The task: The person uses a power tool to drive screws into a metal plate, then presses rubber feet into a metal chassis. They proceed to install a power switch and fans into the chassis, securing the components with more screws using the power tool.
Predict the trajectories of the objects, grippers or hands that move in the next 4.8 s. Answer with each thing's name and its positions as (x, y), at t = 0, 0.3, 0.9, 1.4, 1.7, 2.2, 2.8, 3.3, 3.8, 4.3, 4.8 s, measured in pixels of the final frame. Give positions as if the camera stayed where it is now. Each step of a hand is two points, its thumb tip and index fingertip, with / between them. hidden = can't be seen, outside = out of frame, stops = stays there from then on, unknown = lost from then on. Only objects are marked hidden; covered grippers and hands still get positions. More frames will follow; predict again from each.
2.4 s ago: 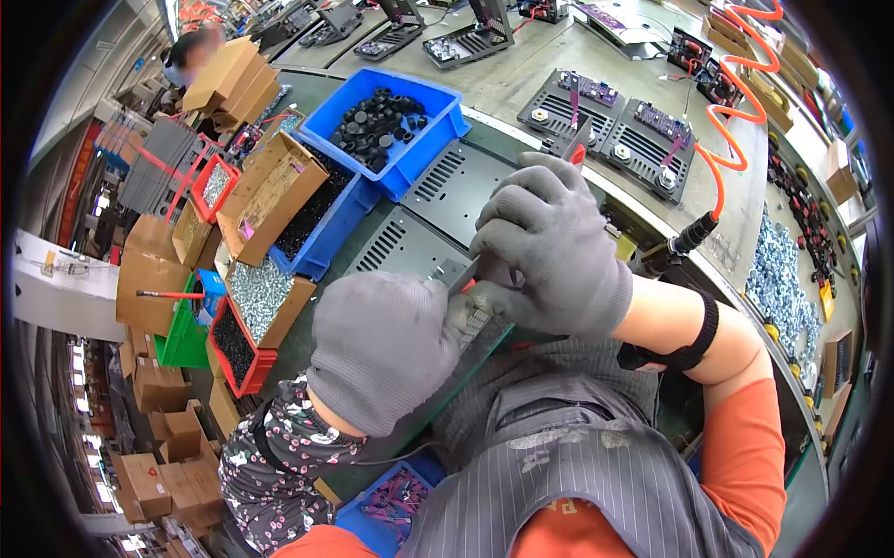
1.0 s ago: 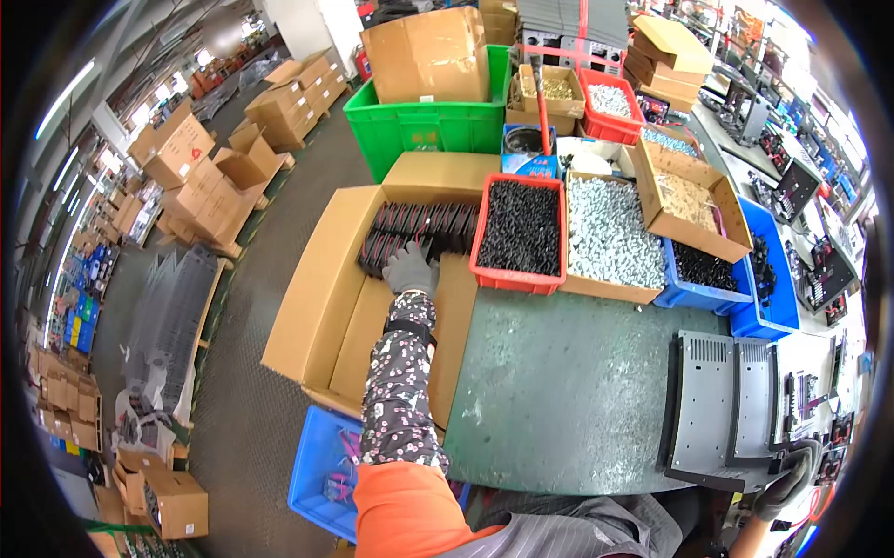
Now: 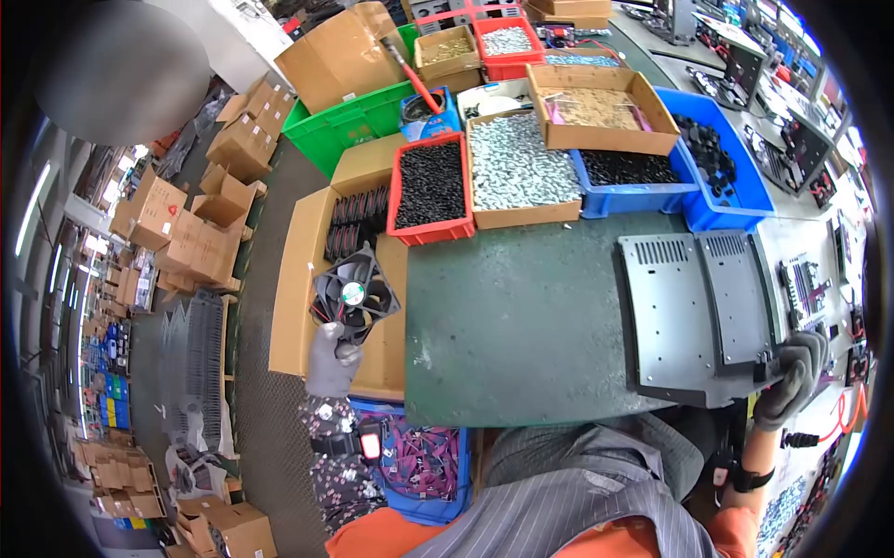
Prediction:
black cooling fan with red wire: (352, 296) (652, 290) (695, 329) (688, 319) stops
black cooling fan with red wire: (356, 289) (641, 280) (755, 309) stops
pneumatic screwdriver with orange hose: (796, 441) (796, 441) (780, 440) (771, 443) (771, 443) (771, 443) (771, 442) (767, 440) (773, 443) (764, 460) (781, 489)
shallow open cardboard box: (601, 109) (601, 109) (601, 109) (609, 105) (601, 84) (602, 91) stops
left hand: (340, 321)/(350, 323) (600, 294)/(600, 312) (672, 309)/(667, 316) (633, 139)/(623, 118) (620, 117)/(608, 102) (659, 178)/(659, 155) (680, 185)/(658, 174) (654, 179)/(640, 186) (647, 183)/(626, 190) (622, 147)/(623, 149) (605, 123)/(611, 128)
right hand: (795, 363)/(788, 358) (803, 394)/(823, 370) (803, 457)/(804, 439) (799, 445)/(784, 436) (799, 446)/(783, 436) (798, 446)/(782, 437) (797, 444)/(780, 437) (792, 442)/(781, 437) (800, 417)/(785, 426) (753, 452)/(749, 441) (774, 499)/(775, 480)

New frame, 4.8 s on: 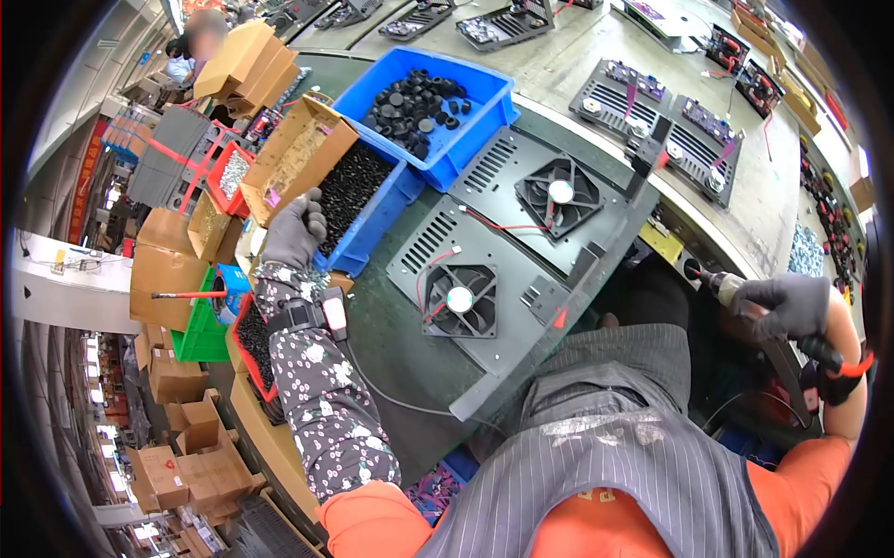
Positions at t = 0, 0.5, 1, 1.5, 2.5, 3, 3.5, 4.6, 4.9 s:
black cooling fan with red wire: (460, 300) (460, 300) (460, 300) (460, 300) (465, 293) (459, 290) (516, 342) (532, 340) (514, 340)
pneumatic screwdriver with orange hose: (765, 310) (645, 382) (661, 421) (667, 423) (662, 384) (656, 377) (651, 378) (658, 373) (654, 396)
left hand: (306, 195)/(316, 190) (365, 350)/(382, 349) (541, 369)/(562, 364) (582, 364)/(589, 361) (425, 329)/(443, 289) (416, 310)/(433, 288) (498, 327)/(496, 326) (519, 311)/(531, 318) (432, 301)/(442, 290)
right hand: (757, 340)/(743, 316) (649, 416)/(635, 375) (667, 464)/(640, 418) (675, 466)/(655, 421) (661, 438)/(645, 371) (660, 435)/(639, 368) (658, 440)/(635, 378) (655, 432)/(646, 364) (653, 451)/(641, 396)

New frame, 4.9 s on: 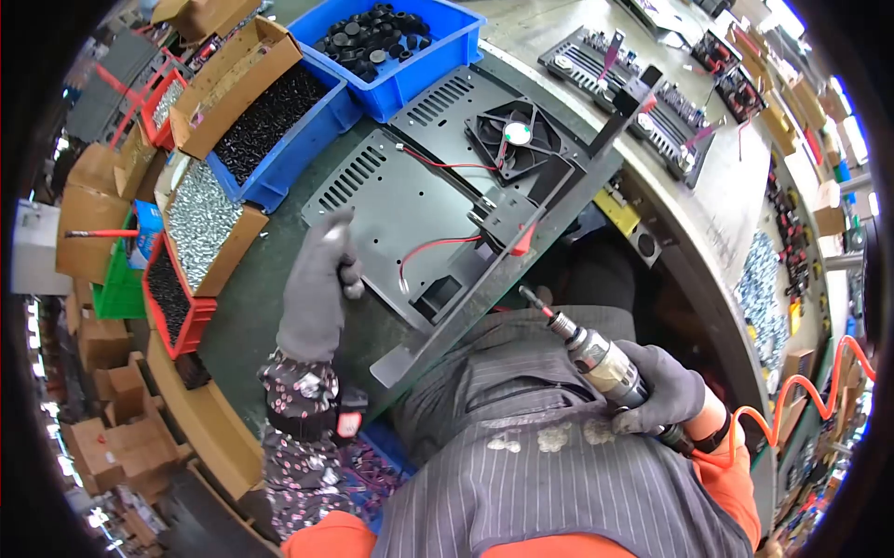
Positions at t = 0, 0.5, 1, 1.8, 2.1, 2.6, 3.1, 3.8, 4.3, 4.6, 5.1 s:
pneumatic screwdriver with orange hose: (612, 371) (537, 409) (521, 423) (581, 407) (569, 415) (564, 417) (543, 420) (534, 424) (561, 415) (552, 393) (541, 387)
left hand: (352, 236)/(366, 227) (355, 343)/(372, 339) (358, 361)/(402, 353) (453, 321)/(430, 296) (460, 323)/(427, 293) (454, 329)/(425, 297) (361, 333)/(376, 334) (393, 352)/(409, 379) (428, 372)/(425, 377) (380, 310)/(380, 317) (352, 316)/(376, 305)
right hand: (612, 434)/(595, 370) (553, 460)/(517, 408) (533, 463)/(497, 416) (584, 471)/(572, 415) (577, 475)/(559, 417) (573, 476)/(553, 420) (553, 466)/(526, 408) (548, 467)/(523, 418) (566, 461)/(545, 405) (553, 435)/(544, 386) (544, 433)/(535, 379)

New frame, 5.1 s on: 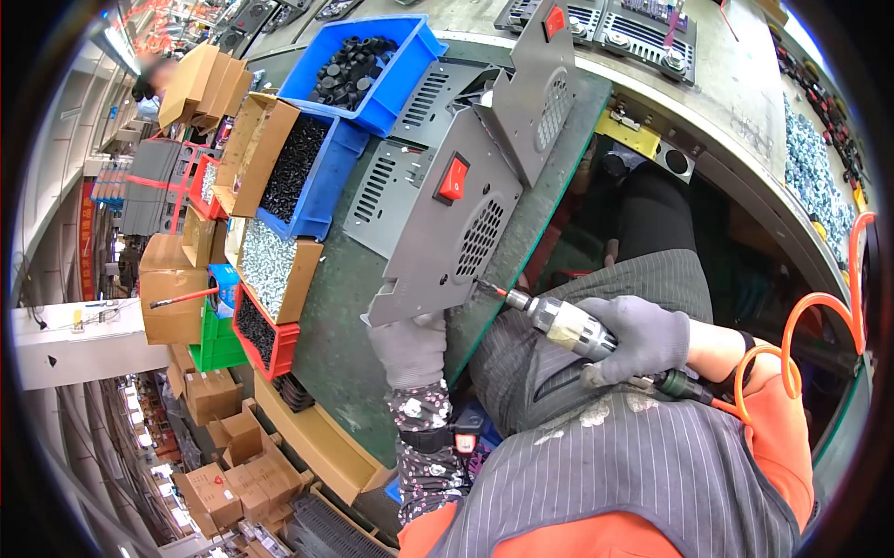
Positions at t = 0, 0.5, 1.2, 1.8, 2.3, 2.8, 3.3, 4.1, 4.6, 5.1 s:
pneumatic screwdriver with orange hose: (584, 332) (579, 357) (586, 365) (628, 317) (628, 271) (619, 264) (622, 277) (695, 290) (706, 244) (691, 129)
left hand: (390, 300)/(407, 286) (404, 321)/(414, 302) (439, 325)/(458, 319) (459, 330)/(476, 322) (410, 217)/(423, 211) (393, 207)/(411, 196) (460, 330)/(478, 312) (567, 196)/(594, 210) (594, 196)/(618, 208) (403, 253)/(387, 228)
right hand: (592, 380)/(579, 325) (595, 400)/(568, 344) (601, 419)/(573, 357) (646, 367)/(622, 313) (639, 313)/(615, 269) (631, 303)/(614, 261) (630, 321)/(612, 275) (713, 351)/(677, 287) (726, 295)/(687, 233) (715, 177)/(680, 127)

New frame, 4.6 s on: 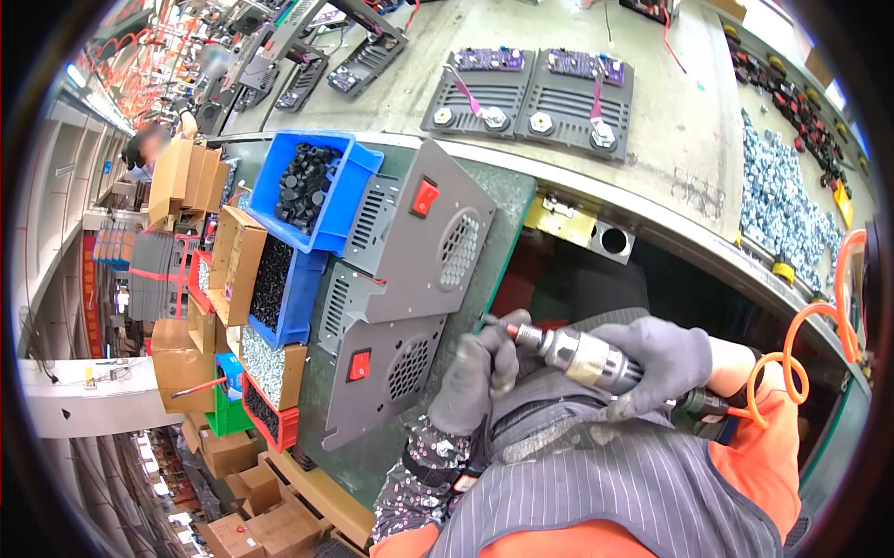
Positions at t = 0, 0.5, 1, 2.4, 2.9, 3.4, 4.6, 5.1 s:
black cooling fan with red wire: (404, 232) (404, 232) (407, 222) (451, 253) hidden hidden hidden hidden
pneumatic screwdriver with orange hose: (603, 365) (590, 257) (588, 256) (579, 237) (589, 291) hidden (600, 370) (582, 347)
left hand: (484, 346)/(525, 332) (359, 374)/(347, 352) (402, 260)/(396, 250) (426, 225)/(447, 237) (317, 322)/(325, 312) unknown
right hand: (615, 416)/(588, 353) (604, 315)/(583, 250) (596, 321)/(574, 251) (603, 310)/(575, 233) (592, 345)/(583, 292) unknown

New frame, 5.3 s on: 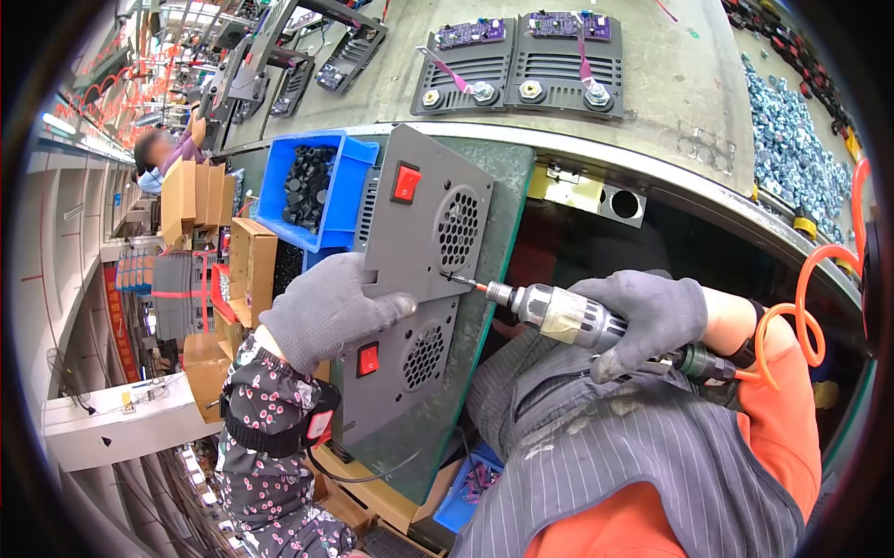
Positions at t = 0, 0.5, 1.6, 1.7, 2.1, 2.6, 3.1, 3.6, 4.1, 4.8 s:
pneumatic screwdriver with orange hose: (584, 321) (563, 318) (567, 335) (567, 337) (568, 340) (596, 366) (599, 345) (578, 306) (581, 313) (592, 336)
left hand: (407, 301)/(394, 278) (414, 314)/(415, 284) (478, 359)/(492, 333) (486, 354)/(500, 334) (466, 354)/(489, 337) (453, 325)/(479, 306) (490, 337)/(503, 322) (402, 288)/(385, 286) (374, 335)/(358, 328) (477, 352)/(494, 322)
right hand: (598, 377)/(572, 319) (577, 377)/(559, 321) (570, 377)/(565, 323) (568, 378)/(568, 328) (566, 383)/(567, 329) (606, 420)/(583, 359) (611, 395)/(591, 338) (584, 345)/(568, 299) (589, 356)/(572, 307) (595, 382)/(585, 329)

